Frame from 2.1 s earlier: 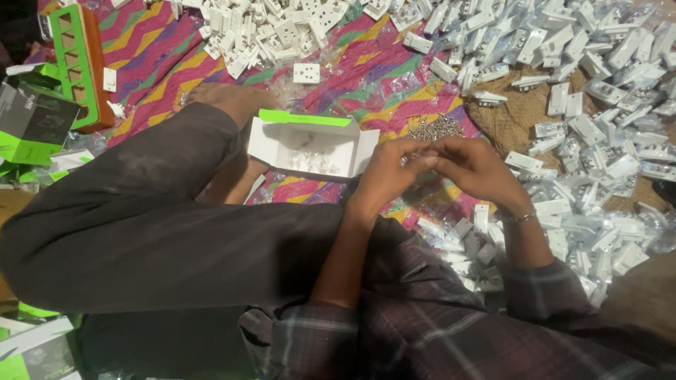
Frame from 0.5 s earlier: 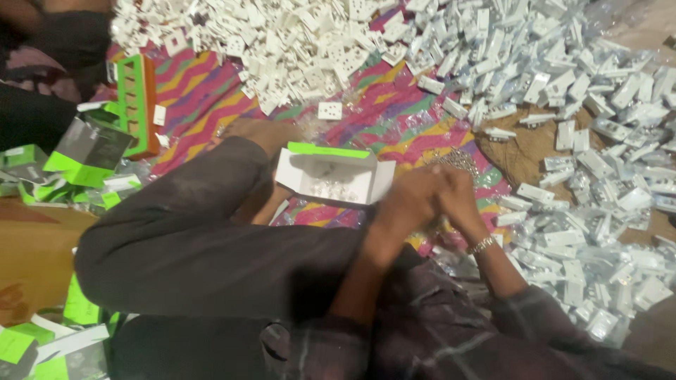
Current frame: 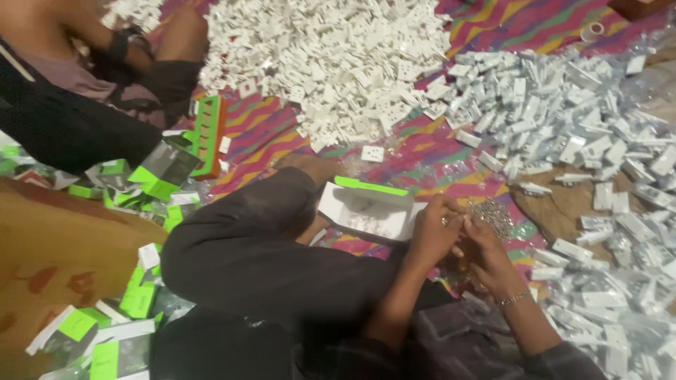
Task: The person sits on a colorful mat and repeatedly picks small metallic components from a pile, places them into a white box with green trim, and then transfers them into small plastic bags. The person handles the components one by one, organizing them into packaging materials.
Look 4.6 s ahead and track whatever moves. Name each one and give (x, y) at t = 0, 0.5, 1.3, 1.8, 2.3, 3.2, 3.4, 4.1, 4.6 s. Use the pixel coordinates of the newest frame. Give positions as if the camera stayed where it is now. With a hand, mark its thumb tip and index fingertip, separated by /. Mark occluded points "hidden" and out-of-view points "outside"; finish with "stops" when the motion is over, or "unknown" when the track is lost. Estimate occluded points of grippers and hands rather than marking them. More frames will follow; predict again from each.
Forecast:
small clear plastic bag: (456, 220) (461, 214) (453, 214) (444, 217) (442, 214) (457, 212) (457, 211) (445, 208) (449, 207)
left hand: (460, 218)/(456, 208) (462, 205)/(463, 214) (457, 210)/(453, 209) (445, 207)/(441, 206) (443, 207)/(441, 206) (459, 209)/(456, 210) (454, 211)/(452, 210) (446, 205)/(442, 189) (455, 208)/(449, 197)
right hand: (467, 224)/(453, 212) (471, 208)/(457, 206) (489, 231)/(485, 219) (449, 234)/(444, 226) (458, 252)/(454, 228) (494, 218)/(495, 217) (500, 220)/(499, 217) (486, 234)/(486, 223) (469, 267)/(461, 259)

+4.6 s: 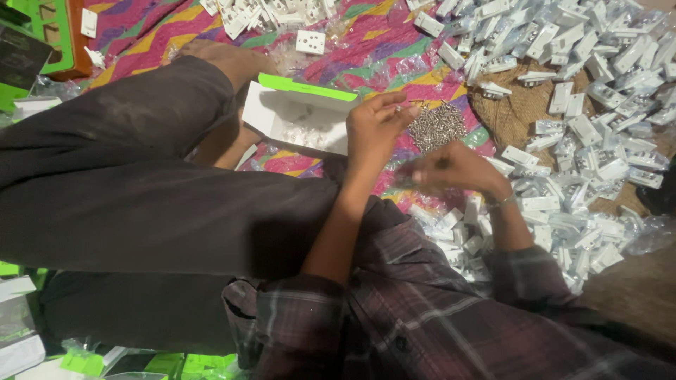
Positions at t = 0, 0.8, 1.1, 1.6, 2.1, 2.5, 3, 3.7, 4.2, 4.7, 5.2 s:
small clear plastic bag: (407, 109) (427, 122) (421, 124) (430, 125) (423, 116) (418, 119) (417, 131) (430, 132) (437, 160) (420, 119) (425, 122)
left hand: (415, 110)/(407, 96) (425, 121)/(423, 115) (418, 118)/(419, 113) (427, 132)/(425, 126) (418, 115)/(420, 112) (414, 113)/(413, 113) (414, 123)/(414, 121) (428, 140)/(426, 131) (421, 162)/(429, 159) (420, 122)/(418, 96) (424, 120)/(425, 119)
right hand: (422, 180)/(413, 172) (429, 122)/(427, 118) (417, 128)/(425, 118) (443, 116)/(438, 134) (452, 117)/(436, 106) (428, 129)/(414, 121) (420, 142)/(415, 133) (427, 137)/(424, 145) (420, 104)/(432, 93) (422, 127)/(412, 122) (435, 120)/(420, 119)

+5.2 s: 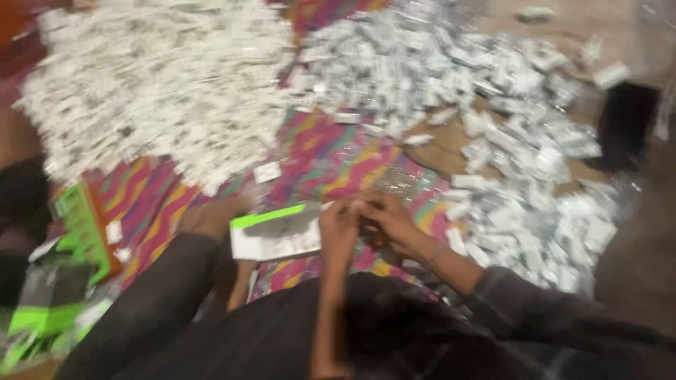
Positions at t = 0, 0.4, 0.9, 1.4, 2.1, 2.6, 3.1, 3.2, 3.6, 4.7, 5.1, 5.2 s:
white box with green trim: (277, 232) (277, 232) (277, 232) (277, 232) (277, 232) (277, 232) (277, 232) (277, 226) (266, 219) (293, 210) stops
small clear plastic bag: (357, 205) (372, 208) (356, 196) (347, 193) (350, 193) (351, 194) (328, 195) (325, 201) (315, 212) (328, 196) (342, 191) (336, 187)
left hand: (356, 203)/(360, 200) (383, 227)/(387, 224) (355, 197)/(352, 190) (348, 190)/(346, 186) (352, 196)/(346, 188) (352, 198)/(347, 191) (332, 200)/(323, 187) (328, 206)/(319, 193) (319, 216)/(311, 203) (320, 199)/(312, 191) (337, 195)/(332, 192) (336, 193)/(330, 190)
right hand: (359, 203)/(352, 205) (383, 170)/(374, 179) (384, 264)/(380, 253) (366, 213)/(365, 208) (398, 177)/(403, 175) (393, 177)/(394, 176) (337, 230)/(326, 210) (323, 222)/(320, 213) (261, 259)/(247, 258) (334, 189)/(330, 184) (342, 193)/(340, 181) (341, 190)/(342, 180)

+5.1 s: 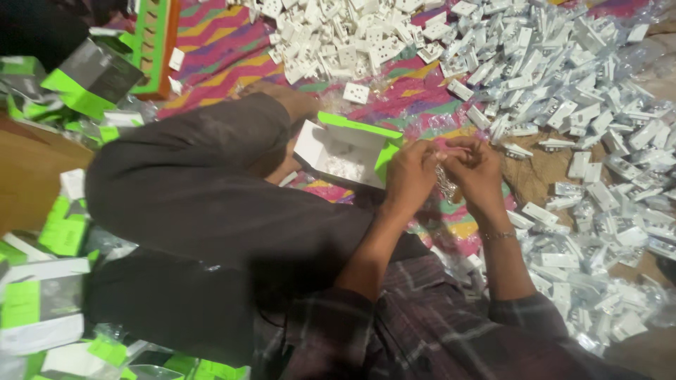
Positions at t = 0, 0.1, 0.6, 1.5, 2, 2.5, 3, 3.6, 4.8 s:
small clear plastic bag: (444, 154) (437, 148) (455, 149) (454, 150) (458, 153) (454, 158) (459, 162) (458, 153) (452, 144)
left hand: (437, 156)/(432, 149) (432, 154)/(427, 147) (453, 149)/(444, 153) (454, 144)/(451, 142) (456, 150)/(457, 147) (454, 147)/(454, 145) (459, 164)/(465, 159) (462, 145)/(454, 143) (456, 150)/(452, 143)
right hand: (444, 156)/(448, 144) (442, 153)/(446, 145) (460, 153)/(457, 148) (458, 156)/(450, 153) (456, 158)/(451, 156) (453, 163)/(448, 154) (444, 152)/(442, 149) (469, 147)/(456, 142) (427, 223)/(432, 221)

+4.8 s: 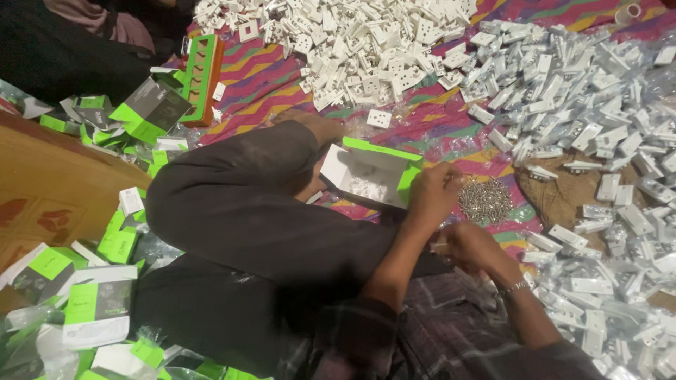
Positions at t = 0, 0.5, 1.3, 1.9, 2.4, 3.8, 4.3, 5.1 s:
small clear plastic bag: (457, 175) (455, 178) (470, 185) (467, 179) (464, 175) (430, 162) (399, 168) (423, 166)
bunch of small screw packets: (368, 188) (368, 188) (368, 188) (368, 188) (368, 188) (370, 179) (404, 166) (425, 173)
left hand: (461, 180)/(458, 174) (461, 176)/(457, 171) (464, 180)/(464, 174) (467, 180)/(464, 170) (464, 174)/(461, 168) (439, 166)/(431, 146) (384, 161)/(400, 154) (408, 154)/(419, 158)
right hand: (437, 251)/(442, 249) (444, 244)/(434, 232) (487, 187)/(466, 192) (497, 189)/(499, 185) (519, 179)/(516, 178) (383, 172)/(366, 171) (401, 176)/(397, 165) (425, 165)/(424, 167)

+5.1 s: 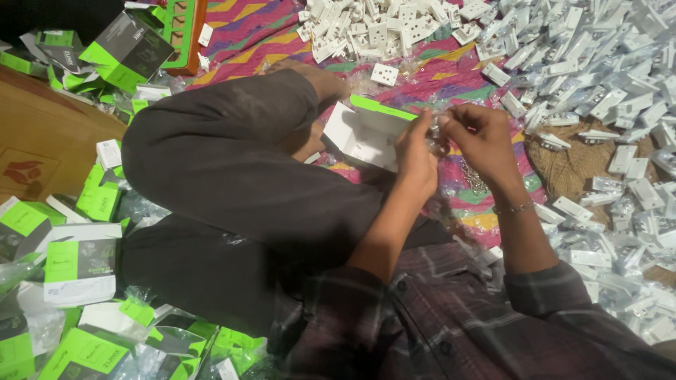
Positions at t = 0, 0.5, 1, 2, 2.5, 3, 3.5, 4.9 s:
small clear plastic bag: (438, 122) (446, 120) (483, 131) (485, 149) (490, 141) (482, 139) (499, 146) (493, 146)
left hand: (422, 108)/(433, 114) (438, 114)/(444, 116) (486, 129)/(485, 132) (483, 140)/(480, 139) (487, 135)/(489, 129) (474, 133)/(474, 138) (489, 145)/(489, 160) (490, 136)/(474, 156)
right hand: (442, 121)/(441, 123) (476, 112)/(474, 110) (489, 129)/(493, 122) (488, 157)/(485, 147) (503, 140)/(496, 135) (487, 136)/(486, 141) (516, 136)/(511, 145) (498, 152)/(499, 146)

